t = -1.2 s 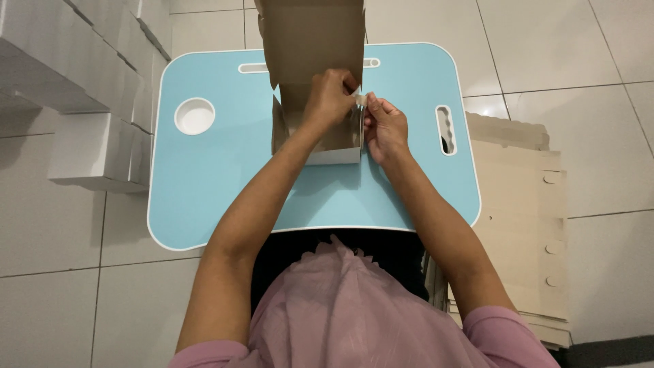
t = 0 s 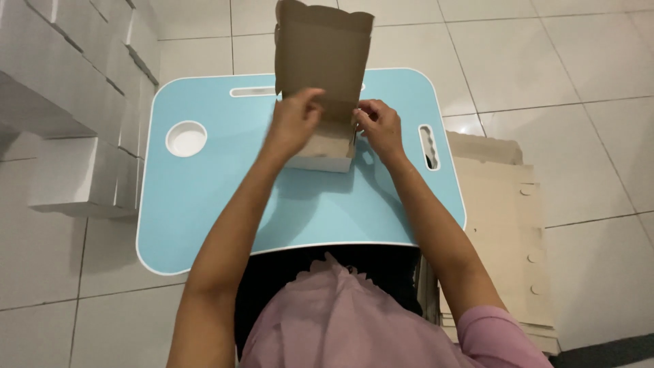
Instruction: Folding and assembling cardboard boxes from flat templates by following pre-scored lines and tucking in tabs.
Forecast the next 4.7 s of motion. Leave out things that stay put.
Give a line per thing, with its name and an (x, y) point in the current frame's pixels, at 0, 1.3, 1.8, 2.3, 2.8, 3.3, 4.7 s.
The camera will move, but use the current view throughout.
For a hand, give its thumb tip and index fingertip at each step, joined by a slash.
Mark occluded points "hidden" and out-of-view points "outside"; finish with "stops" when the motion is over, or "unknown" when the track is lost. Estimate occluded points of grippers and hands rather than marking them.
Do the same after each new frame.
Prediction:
left hand: (313, 116)/(321, 93) (269, 121)/(264, 108) (266, 116)/(260, 105) (271, 114)/(260, 108) (271, 113)/(258, 110) (266, 115)/(253, 113) (268, 116)/(261, 112)
right hand: (354, 110)/(357, 106) (281, 114)/(279, 110) (294, 113)/(300, 108) (283, 107)/(298, 95) (270, 109)/(291, 99) (289, 115)/(289, 111) (279, 106)/(278, 109)

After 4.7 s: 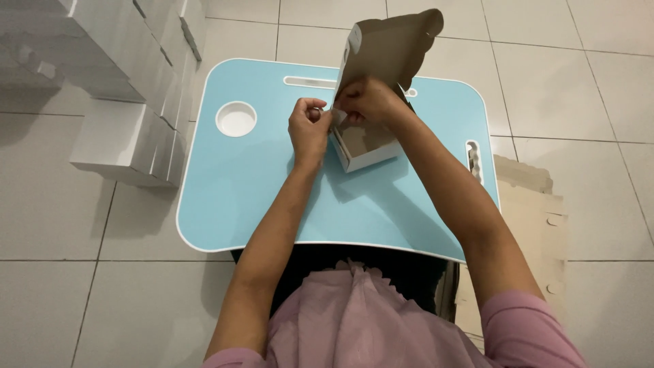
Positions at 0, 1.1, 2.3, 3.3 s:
white cardboard box with scalloped lid: (374, 107) (384, 116) (381, 116) (358, 130)
left hand: (330, 113)/(324, 108) (347, 113)/(339, 96) (355, 116)/(364, 89) (315, 107)/(321, 89)
right hand: (342, 105)/(340, 108) (357, 102)/(362, 98) (368, 126)/(369, 121) (396, 120)/(405, 80)

